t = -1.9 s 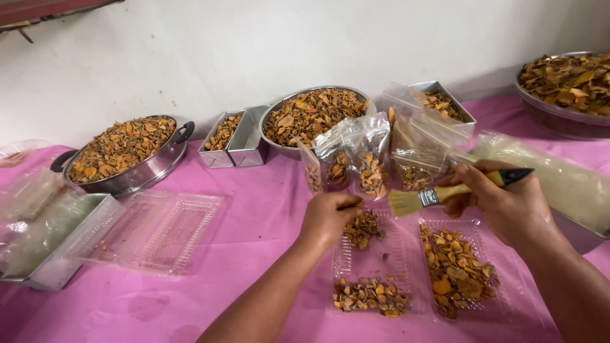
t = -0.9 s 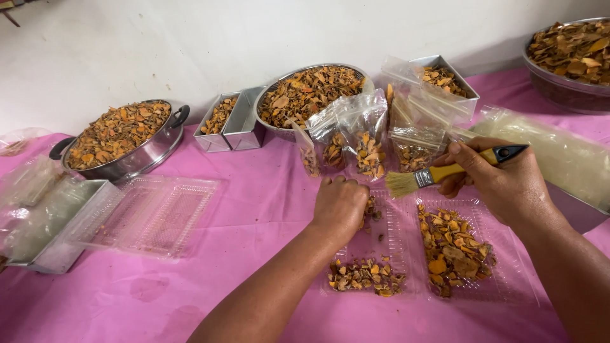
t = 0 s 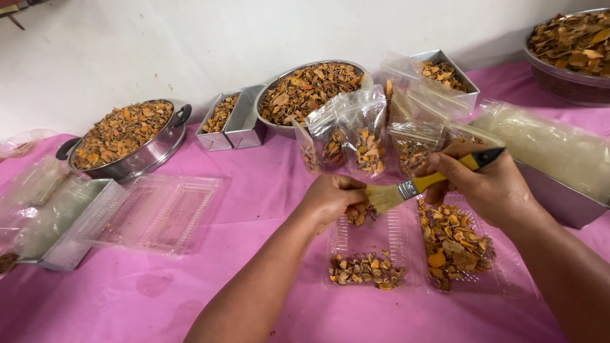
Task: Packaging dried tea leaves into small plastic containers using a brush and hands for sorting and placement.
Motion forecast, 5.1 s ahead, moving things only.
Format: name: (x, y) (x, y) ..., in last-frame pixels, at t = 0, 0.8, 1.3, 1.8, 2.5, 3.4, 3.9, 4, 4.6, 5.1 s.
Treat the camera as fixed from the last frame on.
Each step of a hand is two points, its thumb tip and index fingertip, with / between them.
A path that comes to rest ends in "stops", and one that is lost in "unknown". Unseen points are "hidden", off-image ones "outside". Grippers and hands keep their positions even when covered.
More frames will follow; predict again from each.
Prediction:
yellow-handled paintbrush: (434, 178) (441, 172) (442, 173) (441, 173) (442, 173) (452, 171) (432, 236) (433, 222) (436, 221) (418, 211)
pinch of dried orange-brown pieces: hidden hidden hidden hidden hidden hidden (362, 242) (359, 239) (365, 224) (359, 220)
left hand: (367, 197)/(370, 193) (315, 270)/(328, 280) (322, 275)/(335, 281) (320, 269)/(343, 277) (320, 268)/(330, 277) (342, 259)/(350, 264) (355, 250)/(356, 242) (358, 248)/(360, 241) (359, 232)/(357, 224) (358, 220)/(358, 210)
right hand: (430, 158)/(423, 172) (435, 147)/(429, 162) (436, 148)/(428, 166) (434, 149)/(430, 163) (434, 149)/(430, 167) (448, 151)/(439, 164) (423, 227)/(417, 233) (437, 209)/(427, 220) (438, 196)/(429, 218) (424, 202)/(410, 208)

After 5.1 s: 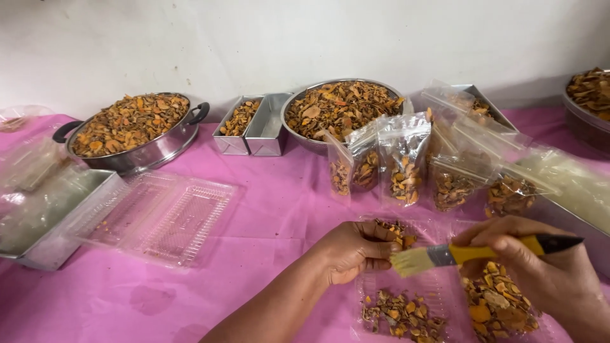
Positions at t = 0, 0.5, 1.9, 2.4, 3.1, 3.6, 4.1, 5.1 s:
yellow-handled paintbrush: (481, 252) (504, 248) (503, 229) (518, 230) (500, 266) (505, 238) (491, 249) (492, 251)
pinch of dried orange-brown pieces: (395, 250) (399, 229) hidden hidden hidden hidden hidden hidden
left hand: (394, 249)/(393, 238) (391, 234)/(395, 229) (369, 309)/(382, 323) (389, 304)/(410, 301) (395, 262)/(405, 238) (399, 258)/(406, 231) (403, 258)/(404, 230) (396, 247)/(399, 226)
right hand: (492, 244)/(469, 247) (526, 229)/(505, 236) (501, 204)/(491, 222) (518, 202)/(498, 217) (494, 243)/(477, 252) (509, 216)/(491, 233) (489, 223)/(469, 240) (489, 228)/(470, 240)

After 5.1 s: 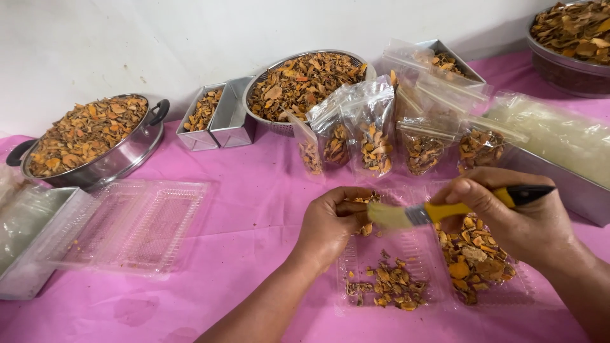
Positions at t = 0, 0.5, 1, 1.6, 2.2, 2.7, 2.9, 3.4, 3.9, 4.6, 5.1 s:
yellow-handled paintbrush: (457, 208) (489, 180) (473, 193) (472, 189) (459, 194) (457, 193) (457, 194) (458, 194) (476, 190) (479, 192) (464, 214)
pinch of dried orange-brown pieces: (367, 223) (361, 203) hidden hidden hidden hidden hidden hidden hidden hidden hidden
left hand: (371, 217)/(372, 196) (359, 206)/(365, 190) (355, 211)/(359, 199) (352, 216)/(371, 194) (377, 281)/(387, 297) (375, 280)/(429, 277) (373, 291)/(414, 304) (370, 291)/(411, 311) (393, 281)/(406, 281) (373, 217)/(377, 204) (368, 212)/(372, 202)
right hand: (451, 184)/(436, 199) (502, 152)/(478, 175) (466, 168)/(453, 185) (466, 161)/(460, 183) (448, 173)/(442, 183) (447, 172)/(441, 182) (447, 174)/(440, 184) (447, 173)/(441, 184) (470, 175)/(457, 179) (474, 183)/(465, 190) (461, 204)/(451, 213)

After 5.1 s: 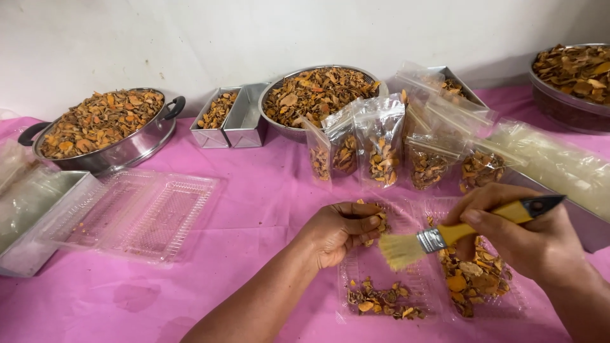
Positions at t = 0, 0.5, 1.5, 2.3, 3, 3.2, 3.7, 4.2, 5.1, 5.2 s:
yellow-handled paintbrush: (471, 228) (465, 211) (477, 200) (449, 213) (446, 213) (445, 215) (444, 213) (444, 213) (451, 209) (449, 211)
left hand: (375, 222)/(378, 212) (379, 226)/(381, 215) (377, 293)/(418, 300) (379, 308)/(394, 325) (372, 301)/(423, 316) (366, 302)/(402, 327) (372, 311)/(402, 321) (358, 299)/(406, 319) (350, 285)/(394, 298) (351, 285)/(403, 296)
right hand: (469, 218)/(459, 226) (465, 194)/(464, 203) (466, 187)/(468, 190) (437, 204)/(439, 215) (435, 206)/(439, 214) (434, 207)/(438, 218) (434, 206)/(437, 216) (433, 206)/(435, 214) (439, 203)/(439, 210) (437, 203)/(437, 211)

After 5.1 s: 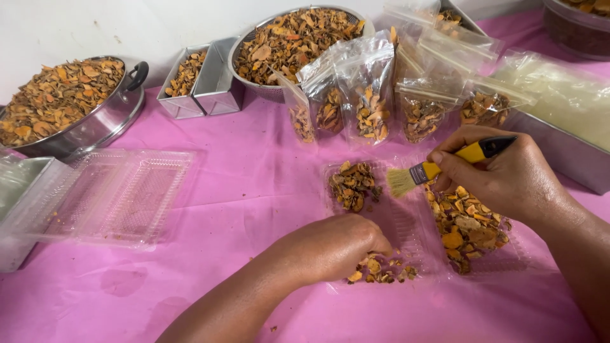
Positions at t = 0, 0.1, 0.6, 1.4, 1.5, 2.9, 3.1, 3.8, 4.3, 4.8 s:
yellow-handled paintbrush: (448, 163) (446, 165) (446, 166) (459, 149) (460, 149) (489, 222) (461, 228) (494, 212) (434, 213) (426, 221)
pinch of dried orange-brown pieces: hidden hidden hidden hidden hidden (382, 185) (377, 185) (357, 171) hidden hidden
left hand: (341, 253)/(388, 262) (342, 252)/(397, 259) (335, 263)/(353, 265) (403, 246)/(453, 231) (378, 255)/(413, 251) (370, 185)/(378, 171) (370, 185)/(377, 171) (341, 176)/(365, 156) (344, 175)/(361, 147) (327, 169)/(355, 146)
right hand: (434, 157)/(435, 165) (433, 157)/(433, 166) (432, 158)/(433, 167) (452, 142)/(448, 145) (453, 144)/(449, 147) (498, 212)/(491, 215) (466, 215)/(462, 218) (509, 199)/(501, 207) (425, 212)/(418, 205) (419, 222)/(416, 215)

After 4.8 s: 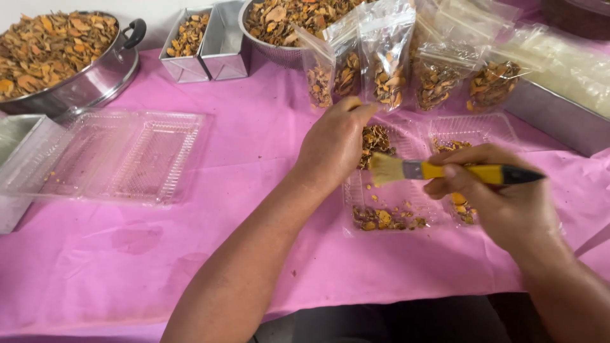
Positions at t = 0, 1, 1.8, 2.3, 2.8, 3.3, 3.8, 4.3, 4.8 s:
yellow-handled paintbrush: (454, 172) (492, 180) (491, 182) (540, 180) (493, 197) (498, 202) stops
pinch of dried orange-brown pieces: hidden hidden hidden (411, 194) (398, 181) (387, 145) hidden hidden hidden
left hand: (351, 129)/(381, 105) (355, 209)/(370, 220) (370, 217)/(383, 231) (405, 207)/(417, 194) (400, 188)/(405, 174) (387, 153)/(387, 141) (351, 142)/(377, 124) (353, 145)/(383, 121) (345, 144)/(382, 120)
right hand: (448, 173)/(443, 167) (484, 171)/(485, 173) (484, 174)/(486, 174) (549, 176)/(529, 169) (496, 195)/(485, 196) (501, 194)/(488, 195) stops

